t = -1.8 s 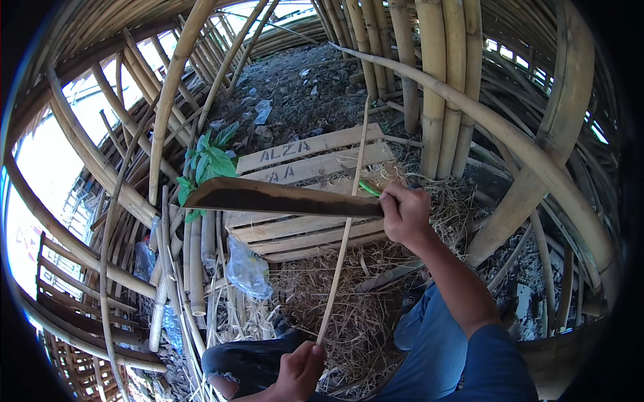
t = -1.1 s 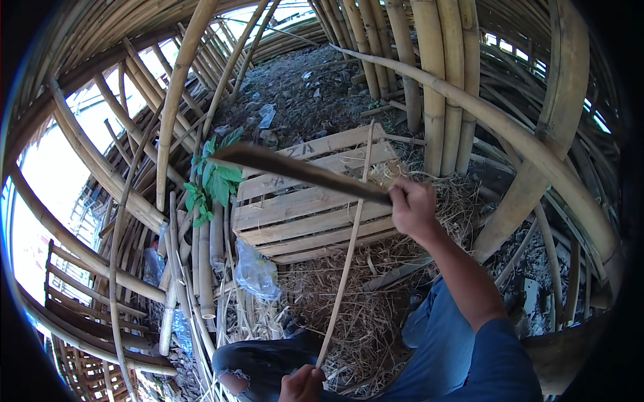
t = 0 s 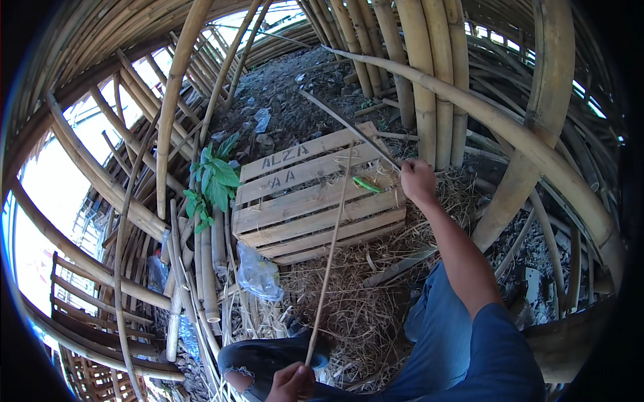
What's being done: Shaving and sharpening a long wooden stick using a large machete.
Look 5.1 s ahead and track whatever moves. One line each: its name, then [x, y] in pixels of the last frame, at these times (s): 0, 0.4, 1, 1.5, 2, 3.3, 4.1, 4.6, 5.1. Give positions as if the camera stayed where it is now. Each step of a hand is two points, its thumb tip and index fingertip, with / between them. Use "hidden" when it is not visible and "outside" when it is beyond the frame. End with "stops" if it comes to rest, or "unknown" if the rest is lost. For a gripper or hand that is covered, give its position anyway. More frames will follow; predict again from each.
large machete with dark handle: [362, 137] [368, 125] [306, 169] [341, 151] [309, 169] [293, 247] [300, 219] [304, 205] [319, 156]
long thin bamboo stick: [329, 263] [298, 257] [314, 243] [351, 242] [335, 238] [318, 257] [326, 250] [328, 247] [318, 239]
left hand: [303, 363]/[309, 377] [294, 286]/[312, 298] [309, 269]/[327, 269] [341, 289]/[363, 296] [329, 281]/[350, 280] [316, 289]/[329, 282] [325, 297]/[337, 289] [325, 298]/[337, 289] [314, 285]/[331, 279]
right hand: [401, 163]/[401, 171] [369, 180]/[382, 176] [334, 226]/[347, 206] [344, 207]/[349, 209] [349, 212]/[359, 204] [343, 246]/[346, 226] [344, 226]/[352, 209] [351, 218]/[362, 206] [363, 189]/[371, 182]

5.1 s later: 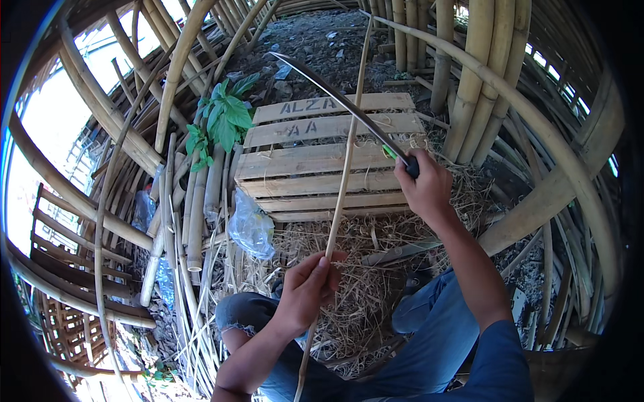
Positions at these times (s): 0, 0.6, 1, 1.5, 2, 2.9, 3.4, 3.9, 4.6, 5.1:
large machete with dark handle: [357, 113] [306, 189] [296, 200] [296, 193] [298, 192] [315, 177] [322, 165] [328, 149] [331, 151] [346, 133]
long thin bamboo stick: [339, 206] [338, 212] [339, 217] [339, 217] [338, 216] [346, 215] [351, 215] [361, 209] stops
left hand: [324, 259]/[343, 255] [332, 216]/[348, 231] [330, 224]/[334, 248] [328, 230]/[332, 257] [325, 236]/[329, 264] unknown
right hand: [399, 161]/[408, 156] [364, 215]/[375, 196] [364, 220]/[373, 205] [365, 214]/[373, 198] [368, 210]/[376, 198] [379, 190]/[384, 186] [387, 180]/[392, 182] [396, 173]/[399, 175] [395, 173]/[400, 176] [403, 163]/[407, 165]

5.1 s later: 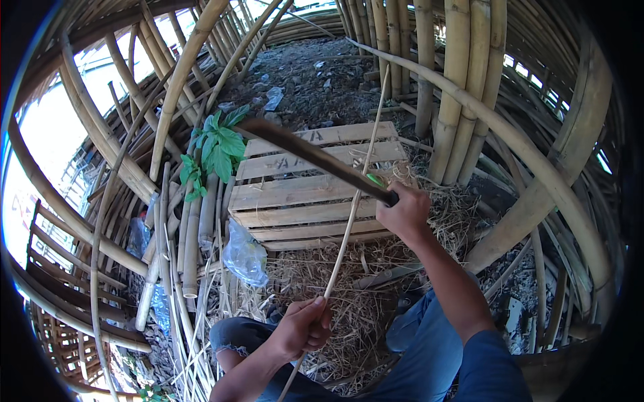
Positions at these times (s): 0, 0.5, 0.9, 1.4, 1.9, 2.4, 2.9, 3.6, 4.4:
large machete with dark handle: [332, 164] [364, 131] [364, 126] [408, 128] [394, 126] [392, 131] [319, 175] [305, 205] [306, 206]
long thin bamboo stick: [346, 236] [357, 238] [358, 236] [340, 243] [357, 246] [360, 250] [325, 237] [337, 246] [335, 247]
left hand: [319, 296]/[324, 322] [314, 321]/[317, 344] [304, 339]/[310, 363] [292, 340]/[297, 362] [323, 305]/[328, 305] [354, 261]/[364, 274] [320, 247]/[332, 262] [331, 259]/[338, 279] [329, 270]/[333, 295]
right hand: [387, 189]/[391, 191] [403, 178]/[406, 181] [403, 181]/[408, 184] [387, 171]/[391, 185] [375, 188]/[379, 195] [376, 188]/[381, 200] [359, 208]/[376, 217] [342, 232]/[372, 221] [344, 236]/[372, 221]

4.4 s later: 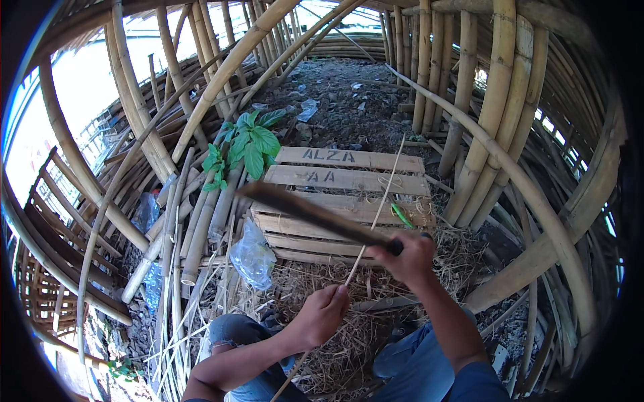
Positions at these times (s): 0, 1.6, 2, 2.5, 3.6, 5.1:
large machete with dark handle: [334, 223] [403, 168] [344, 223] [362, 204] [398, 165] [354, 206]
long thin bamboo stick: [355, 266] [372, 280] [351, 272] [353, 274] [363, 283] [339, 272]
left hand: [345, 288]/[344, 311] [328, 334]/[321, 346] [321, 321]/[315, 334] [321, 326]/[314, 337] [328, 337]/[319, 343] [313, 305]/[323, 314]
right hand: [365, 258]/[392, 249] [413, 215]/[429, 224] [379, 252]/[402, 244] [389, 236]/[413, 237] [420, 208]/[434, 222] [384, 246]/[398, 243]

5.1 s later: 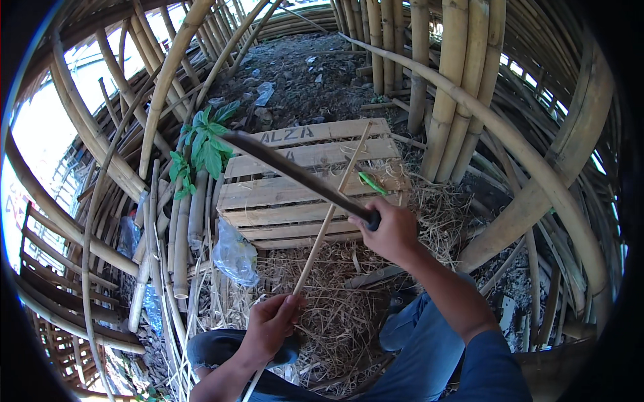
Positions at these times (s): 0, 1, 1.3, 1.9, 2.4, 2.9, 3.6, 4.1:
large machete with dark handle: [314, 184] [332, 157] [337, 149] [354, 138] [408, 134] [329, 162] [292, 197] [272, 265]
long thin bamboo stick: [312, 258] [319, 257] [320, 255] [323, 257] [318, 263] [325, 275] [316, 257] [318, 253]
left hand: [293, 298]/[305, 305] [298, 318]/[296, 316] [297, 318]/[295, 312] [297, 326]/[295, 315] [294, 318]/[294, 314] [318, 288]/[332, 295] [308, 284]/[322, 302] [304, 290]/[316, 310]
right hand: [356, 220]/[371, 215] [381, 205]/[385, 192] [382, 198]/[387, 187] [397, 182]/[399, 173] [415, 183]/[418, 182] [331, 227]/[338, 230] [336, 241]/[357, 247] [319, 278]/[347, 256]

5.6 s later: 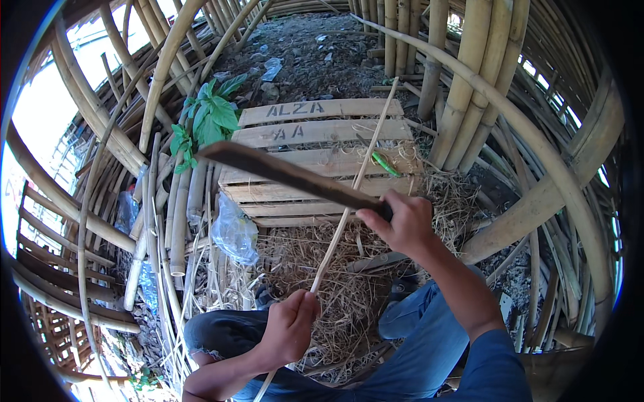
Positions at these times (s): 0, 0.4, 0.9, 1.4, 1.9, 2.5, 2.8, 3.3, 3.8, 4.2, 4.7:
large machete with dark handle: [312, 183] [341, 146] [354, 143] [394, 109] [449, 125] [430, 113] [474, 101] [463, 100] [410, 120] [393, 135] [444, 114]
long thin bamboo stick: [335, 241] [341, 248] [346, 245] [353, 249] [318, 227] [362, 247] [393, 252] [378, 257] [347, 245] [351, 252] [373, 257]
left hand: [309, 294]/[316, 313] [308, 313]/[311, 329] [302, 323]/[305, 338] [305, 326]/[313, 338] [288, 308]/[299, 321] [342, 294]/[354, 299] [337, 334]/[348, 336] [330, 337]/[336, 334] [320, 305]/[330, 301] [333, 310]/[346, 306] [333, 335]/[347, 329]
right hand: [360, 215]/[385, 210] [382, 191]/[403, 197] [398, 178]/[416, 183] [421, 147]/[434, 163] [444, 143]/[437, 167] [392, 154]/[391, 161] [439, 140]/[439, 145] [430, 140]/[431, 147] [376, 189]/[373, 194] [359, 198]/[363, 204] [409, 150]/[411, 154]

